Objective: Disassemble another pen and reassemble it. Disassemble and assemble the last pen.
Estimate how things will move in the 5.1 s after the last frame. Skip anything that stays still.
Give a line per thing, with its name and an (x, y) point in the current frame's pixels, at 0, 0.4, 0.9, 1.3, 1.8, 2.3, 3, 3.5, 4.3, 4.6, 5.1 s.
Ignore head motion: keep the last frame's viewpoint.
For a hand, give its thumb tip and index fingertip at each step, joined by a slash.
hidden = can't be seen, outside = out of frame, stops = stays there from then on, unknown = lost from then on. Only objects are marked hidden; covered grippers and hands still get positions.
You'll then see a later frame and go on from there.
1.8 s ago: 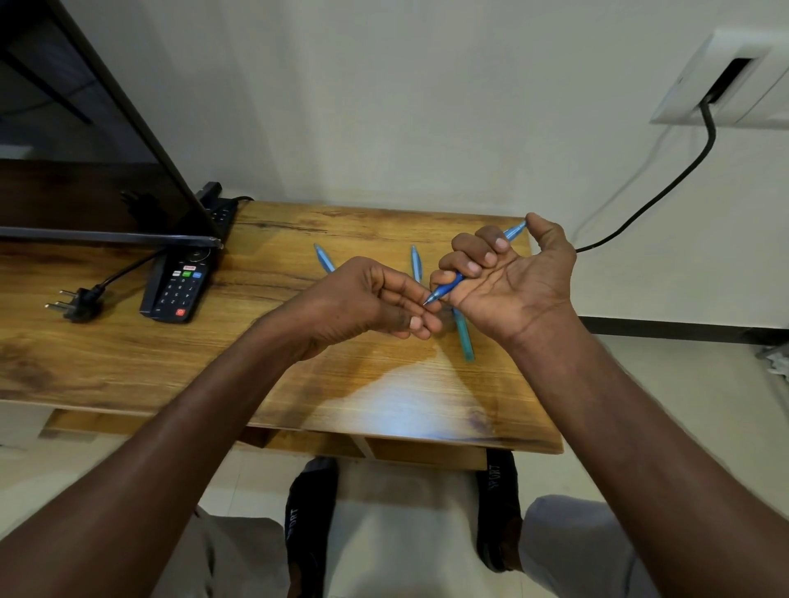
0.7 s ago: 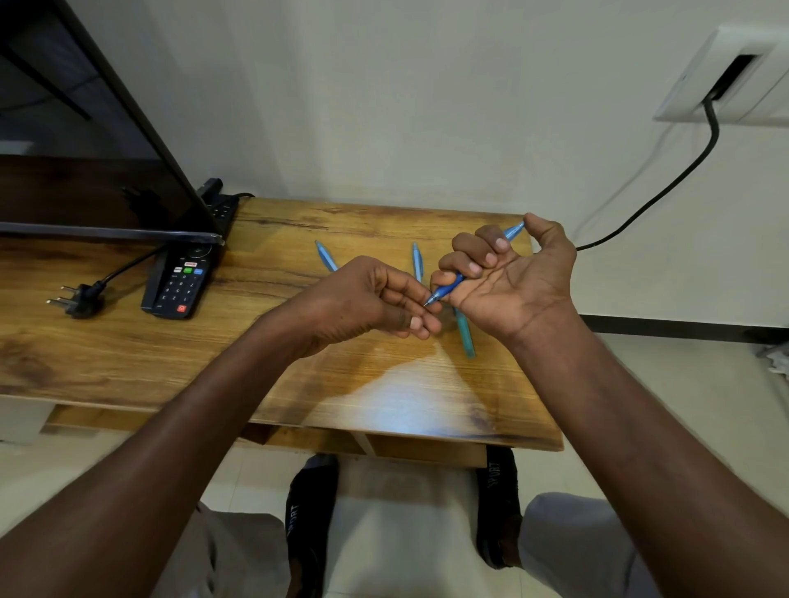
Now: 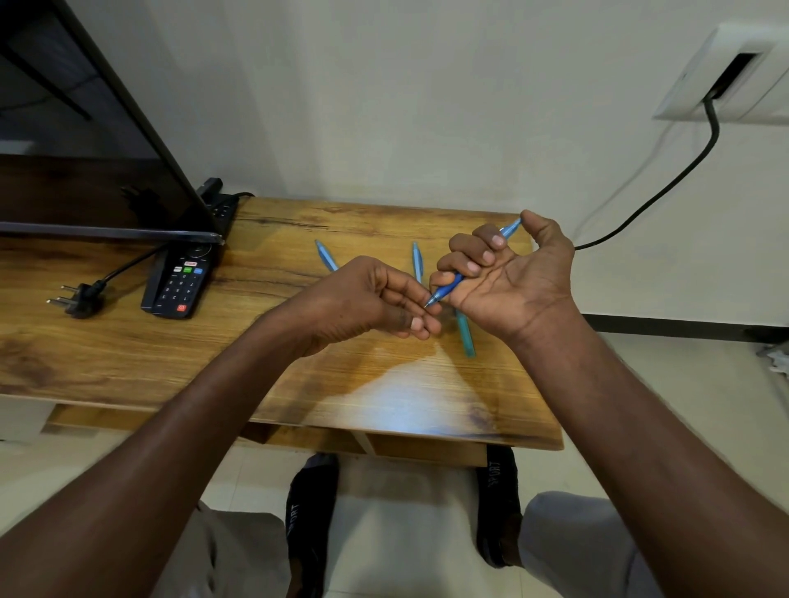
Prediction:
blue mechanical pencil: (475, 261) (477, 258) (469, 241) (474, 240) (475, 247) (473, 258) (476, 258) (450, 266) (403, 281) (395, 279) (395, 279)
blue mechanical pencil: (332, 263) (332, 263) (332, 263) (332, 263) (332, 263) (332, 263) (332, 263) (332, 263) (332, 263) (332, 263) (332, 281)
left hand: (413, 328)/(430, 311) (417, 328)/(434, 310) (417, 329)/(435, 295) (419, 330)/(436, 302) (416, 330)/(433, 309) (415, 328)/(434, 306) (424, 324)/(433, 306) (428, 314)/(425, 319) (405, 304)/(397, 314) (382, 283)/(371, 295) (348, 272)/(324, 291)
right hand: (518, 213)/(500, 246) (521, 203)/(499, 241) (503, 182)/(487, 236) (515, 184)/(496, 233) (517, 190)/(498, 235) (521, 210)/(504, 243) (520, 204)/(500, 239) (465, 207)/(418, 231) (456, 249)/(431, 244) (448, 257)/(428, 250) (430, 272)/(408, 272)

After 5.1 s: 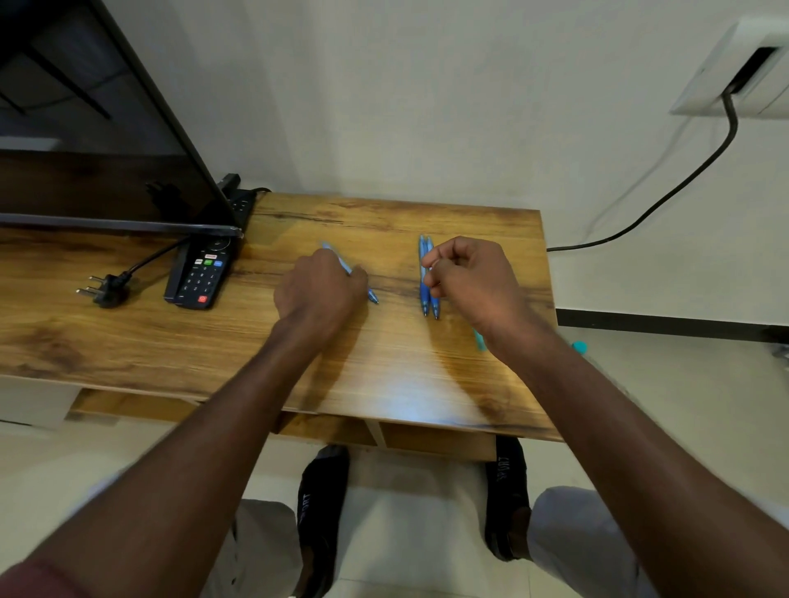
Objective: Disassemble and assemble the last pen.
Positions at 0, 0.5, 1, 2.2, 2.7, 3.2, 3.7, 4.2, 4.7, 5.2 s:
blue mechanical pencil: (350, 273) (366, 274) (434, 271) (433, 294) (428, 301) (427, 283) (409, 302) (381, 347) (391, 367) (391, 367)
green pencil lead case: (480, 339) (480, 339) (480, 339) (480, 339) (480, 339) (480, 339) (480, 339) (476, 323) (468, 299) (427, 279)
small blue lead case cap: hidden hidden hidden hidden hidden hidden hidden (471, 299) (457, 282) (418, 265)
left hand: (363, 265)/(339, 283) (380, 276)/(370, 294) (428, 269)/(421, 294) (376, 256)/(377, 258) (382, 306)/(373, 300) (390, 243)/(380, 259) (412, 307)/(402, 313) (390, 360)/(377, 349) (416, 291)/(392, 307) (418, 260)/(416, 266)
right hand: (444, 265)/(423, 265) (428, 264)/(414, 267) (438, 239)/(427, 251) (422, 278)/(416, 271) (417, 292)/(411, 282) (433, 265)/(431, 261) (458, 267)/(451, 273) (467, 310)/(486, 297) (467, 283)/(466, 285) (435, 269)/(427, 269)

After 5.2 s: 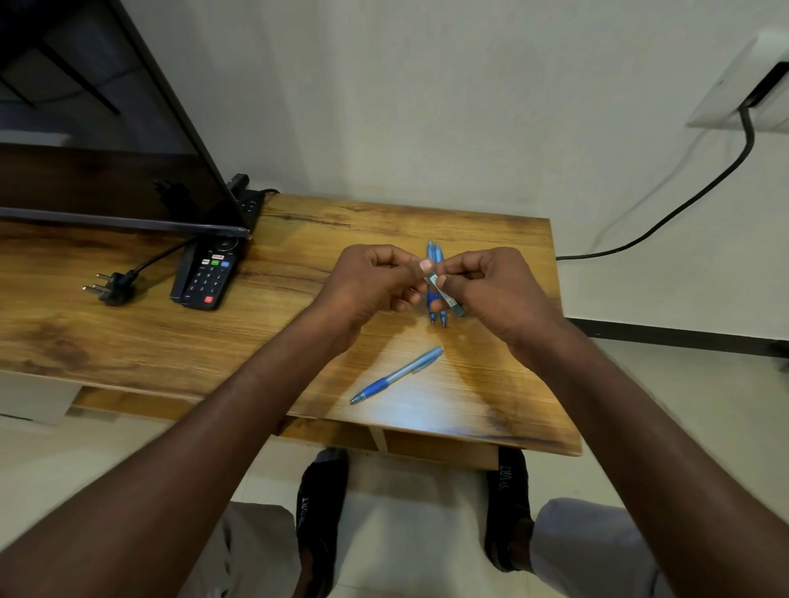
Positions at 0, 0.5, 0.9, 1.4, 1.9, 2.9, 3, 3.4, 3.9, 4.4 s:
green pencil lead case: (445, 293) (447, 292) (437, 286) (446, 266) (459, 269) (480, 258) (475, 254) (444, 272) (451, 288) (454, 289)
small blue lead case cap: (428, 273) (427, 268) (423, 275) (409, 274) (413, 295) (390, 284) (383, 277) (405, 265) (425, 279) (434, 276)
left hand: (427, 267)/(424, 273) (424, 255)/(424, 264) (418, 261)/(419, 274) (406, 268)/(421, 264) (422, 276)/(440, 278) (400, 259)/(411, 264) (392, 255)/(402, 259) (400, 249)/(406, 250) (422, 259)/(434, 262) (419, 256)/(426, 260)
right hand: (444, 277)/(435, 276) (442, 276)/(433, 275) (440, 277)/(431, 277) (451, 263)/(439, 259) (453, 258)/(442, 256) (474, 246)/(465, 243) (476, 244)/(468, 239) (451, 259)/(442, 256) (436, 273)/(428, 264) (439, 272)/(440, 274)

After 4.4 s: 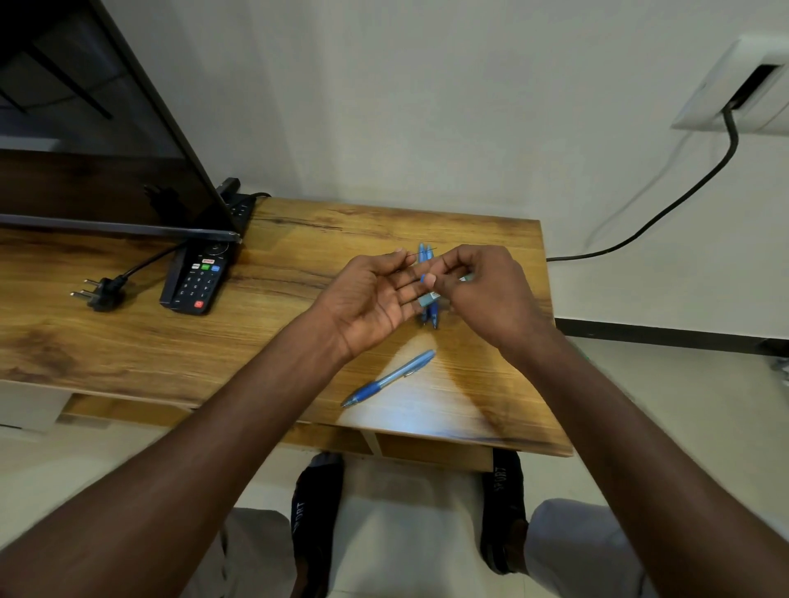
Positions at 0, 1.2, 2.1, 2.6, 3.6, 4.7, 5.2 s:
green pencil lead case: (441, 291) (445, 278) (443, 286) (441, 276) (443, 264) (440, 268) (440, 272)
small blue lead case cap: (424, 279) (432, 258) (435, 274) (430, 267) (426, 265) (424, 268) (424, 273)
left hand: (409, 259)/(415, 263) (427, 252)/(438, 272) (431, 278)/(441, 276) (424, 273)/(436, 266) (418, 271)/(428, 264) (417, 273)/(424, 267) (415, 281)/(422, 278)
right hand: (429, 274)/(430, 276) (444, 262)/(440, 264) (440, 264)/(436, 265) (442, 259)/(434, 257) (453, 261)/(454, 251) (446, 264)/(452, 258) (447, 264)/(452, 257)

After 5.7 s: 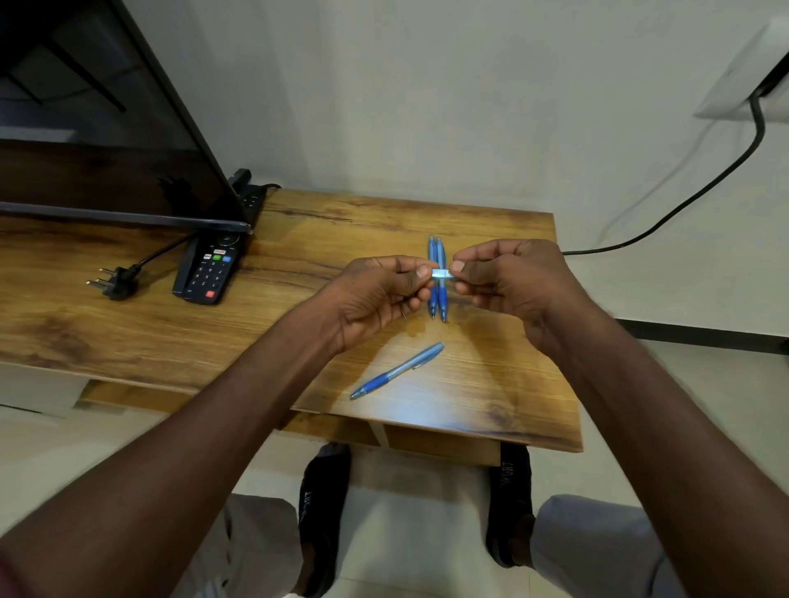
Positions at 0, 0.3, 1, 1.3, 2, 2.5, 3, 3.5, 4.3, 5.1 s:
blue mechanical pencil: (397, 371) (397, 371) (397, 371) (397, 371) (397, 371) (397, 371) (397, 371) (397, 371) (394, 366) (421, 267)
green pencil lead case: (448, 274) (469, 301) (482, 326) stops
small blue lead case cap: (430, 273) (452, 277) (468, 304) stops
left hand: (425, 281)/(435, 275) (423, 254)/(433, 266) (384, 214)/(426, 248) (370, 212)/(415, 236) (388, 220)/(418, 236) (421, 246)/(428, 262) (418, 251)/(426, 260) (430, 253)/(440, 263) (436, 349)/(425, 337) (420, 260)/(440, 248)
right hand: (454, 273)/(458, 265) (459, 284)/(461, 273) (460, 257)/(457, 261) (415, 287)/(422, 271) (433, 266)/(429, 261) (462, 245)/(460, 244) (444, 244)/(458, 224) (446, 250)/(444, 250) (464, 243)/(463, 241) (466, 243)/(465, 244)

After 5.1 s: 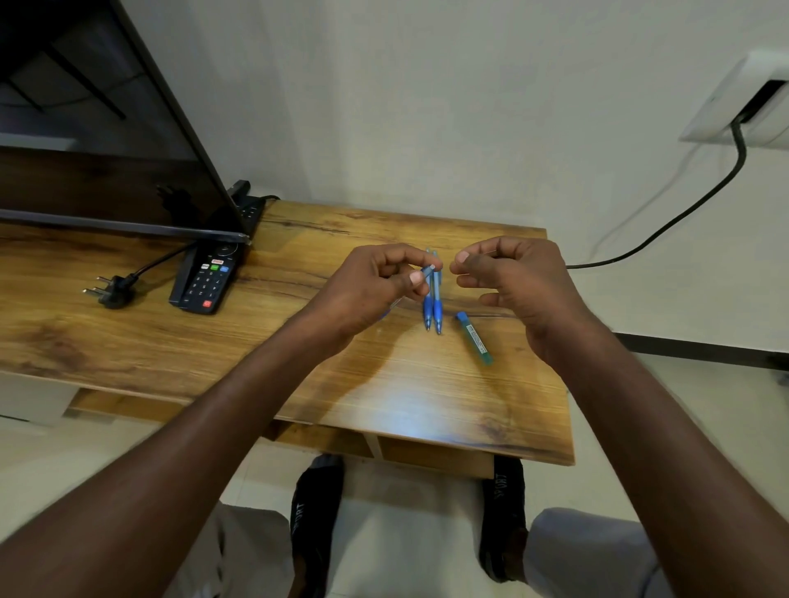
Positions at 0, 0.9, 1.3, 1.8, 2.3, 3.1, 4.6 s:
blue mechanical pencil: (417, 281) (405, 305) (405, 311) (411, 317) (393, 303) (311, 303) (387, 299)
left hand: (415, 274)/(435, 263) (421, 280)/(439, 268) (424, 289)/(439, 276) (430, 287)/(440, 279) (402, 266)/(414, 249) (327, 257)/(332, 243) (407, 277)/(417, 263)
right hand: (461, 258)/(460, 259) (459, 262)/(458, 264) (452, 269)/(452, 270) (439, 272)/(443, 277) (450, 257)/(446, 263) (365, 316)/(361, 307) (439, 263)/(434, 239)

